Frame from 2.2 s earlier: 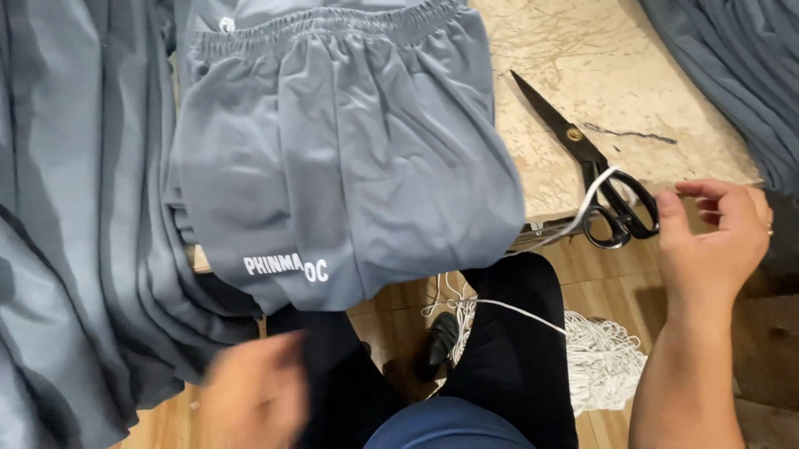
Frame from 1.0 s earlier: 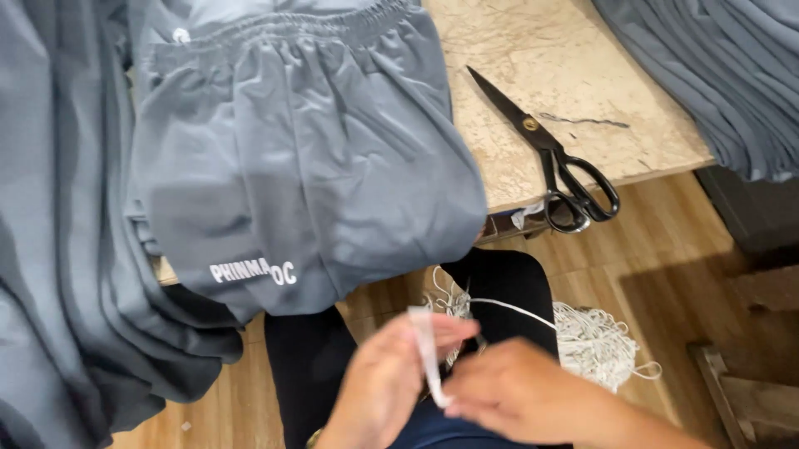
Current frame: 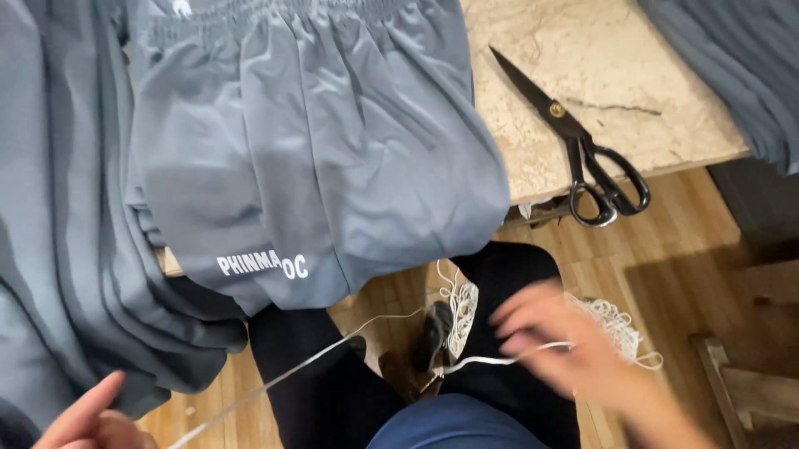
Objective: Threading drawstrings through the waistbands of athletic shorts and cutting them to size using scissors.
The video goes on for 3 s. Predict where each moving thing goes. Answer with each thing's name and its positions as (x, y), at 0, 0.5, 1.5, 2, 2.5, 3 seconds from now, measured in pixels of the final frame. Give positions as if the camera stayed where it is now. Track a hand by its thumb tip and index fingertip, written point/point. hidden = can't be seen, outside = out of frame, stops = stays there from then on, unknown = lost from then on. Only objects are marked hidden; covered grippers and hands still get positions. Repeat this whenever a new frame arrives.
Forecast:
white drawstring cord: (287, 373) (301, 367) (424, 336) (442, 337) (443, 340) (436, 336)
thin metal threading tool: (614, 107) (517, 197) (373, 329) (408, 345) (416, 341) (415, 340)
left hand: (89, 441)/(115, 368) (243, 372)/(255, 329) (379, 355)/(396, 332) (388, 365)/(380, 347) (386, 364)/(404, 341) (379, 370)/(406, 341)
right hand: (519, 335)/(515, 336) (659, 86)/(662, 85) (432, 330)/(429, 328) (420, 340)/(418, 334) (423, 345)/(423, 342) (421, 341)/(418, 333)

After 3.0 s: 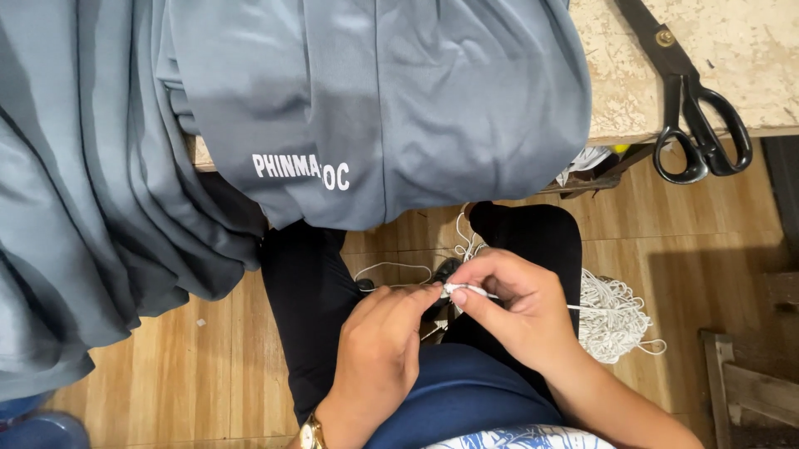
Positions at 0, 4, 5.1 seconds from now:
gray athletic shorts: (378, 90) (354, 260) (403, 210)
white drawstring cord: (469, 291) outside outside
thin metal threading tool: (441, 292) outside outside
left hand: (406, 314)/(440, 290) (385, 280)/(393, 245) (322, 263)/(276, 285)
right hand: (455, 293)/(453, 284) (419, 403)/(434, 408) (521, 114)/(481, 129)

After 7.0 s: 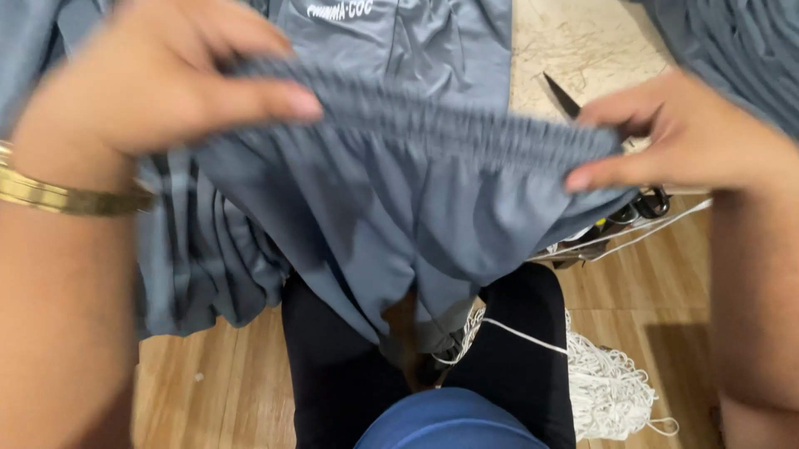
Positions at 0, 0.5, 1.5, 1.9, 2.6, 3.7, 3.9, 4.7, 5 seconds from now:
black tailor scissors: (587, 125) (587, 125) (587, 125) (587, 125) (609, 138) (577, 332) (579, 325) (591, 321) (608, 334)
gray athletic shorts: (418, 193) (427, 163) (455, 295) (450, 311) (354, 263) (408, 305) (414, 313) stops
left hand: (315, 112)/(290, 100) (310, 82)/(305, 50) (439, 285)/(427, 293) (435, 282)/(458, 287) (261, 213)/(294, 220) (410, 274)/(432, 293) (424, 281)/(440, 302) (425, 281)/(445, 304) (416, 272)/(444, 293)
right hand: (578, 186)/(564, 158) (599, 115)/(610, 76) (501, 210)/(492, 203) (538, 207)/(526, 200) (605, 201)/(631, 172) (595, 376)/(644, 326) (620, 371)/(637, 330) (612, 368)/(671, 360) (618, 386)/(682, 336)

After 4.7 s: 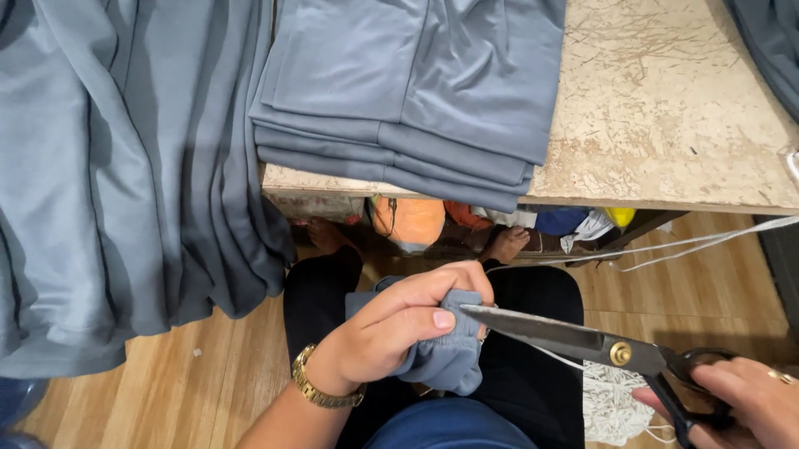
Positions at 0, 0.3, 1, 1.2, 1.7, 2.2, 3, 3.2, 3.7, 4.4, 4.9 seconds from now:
black tailor scissors: (624, 354) (641, 369) (620, 363) (630, 347) (627, 355) (604, 383) (591, 362) (608, 377) (596, 376) (573, 400) (585, 382)
gray athletic shorts: (439, 347) (436, 344) (436, 339) (440, 342) (438, 342) (436, 288) (436, 284) (438, 279) (446, 282) (460, 287) (439, 281)
left hand: (451, 314)/(469, 337) (440, 303)/(468, 325) (449, 295)/(467, 315) (449, 301)/(477, 319) (453, 310)/(473, 331) (443, 291)/(449, 285) (446, 297)/(442, 294) (446, 292)/(445, 285) (457, 296)/(452, 289) (459, 296)/(460, 291) (442, 293)/(442, 291)
right hand: (637, 399)/(706, 400) (639, 417)/(720, 372) (667, 420)/(695, 367) (644, 402)/(699, 362) (668, 415)/(705, 357) (629, 446)/(651, 404) outside/(626, 394) outside/(640, 399) outside/(626, 406) outside/(616, 410) outside/(621, 406)

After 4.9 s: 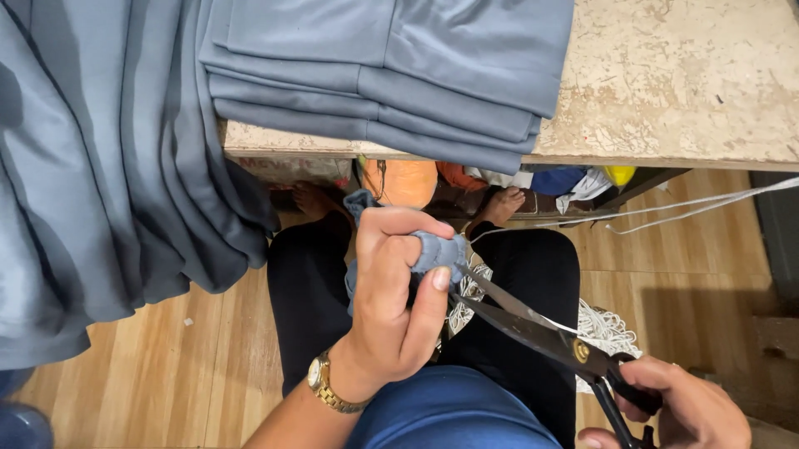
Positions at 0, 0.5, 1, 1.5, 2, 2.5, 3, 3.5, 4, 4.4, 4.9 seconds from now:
black tailor scissors: (584, 354) (583, 352) (587, 354) (568, 387) (566, 363) (562, 359) (562, 350) (560, 366) (561, 362) (551, 366) (575, 376)
gray athletic shorts: (431, 256) (431, 258) (437, 260) (393, 272) (431, 265) (429, 262) (424, 266) (426, 266) (426, 266) (425, 264) (437, 275)
left hand: (434, 270)/(434, 266) (438, 272)/(438, 265) (443, 274)/(441, 265) (491, 320)/(490, 318) (432, 275)/(433, 275) (434, 276)/(427, 283) (429, 289)/(425, 276) (427, 278)/(423, 284) (433, 279)/(431, 281) (441, 280)/(438, 277) (450, 292)/(437, 286)
right hand: (574, 429)/(617, 374) (578, 432)/(621, 370) (573, 426)/(627, 372) outside/(589, 420) (560, 442)/(602, 378) (558, 443)/(594, 377) (560, 438)/(588, 380) outside/(586, 391) outside/(589, 395) outside/(566, 406) (622, 414)/(617, 429)

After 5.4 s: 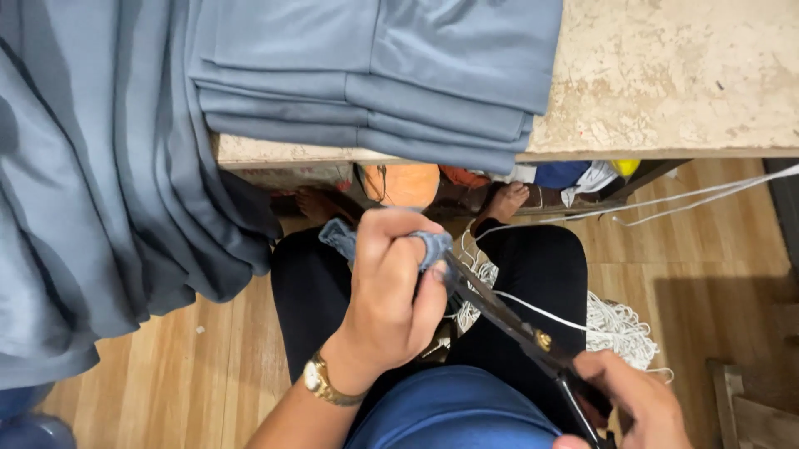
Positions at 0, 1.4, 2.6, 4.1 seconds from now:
black tailor scissors: (544, 343) (557, 307) (498, 118) (534, 329)
gray athletic shorts: (422, 249) (409, 272) (478, 267) (411, 240)
left hand: (434, 260)/(432, 249) (414, 267)/(416, 255) (483, 252)/(472, 254) (411, 252)/(419, 248)
right hand: (550, 444)/(565, 390) (563, 388)/(579, 357) (499, 257)/(530, 198) (529, 406)/(570, 382)

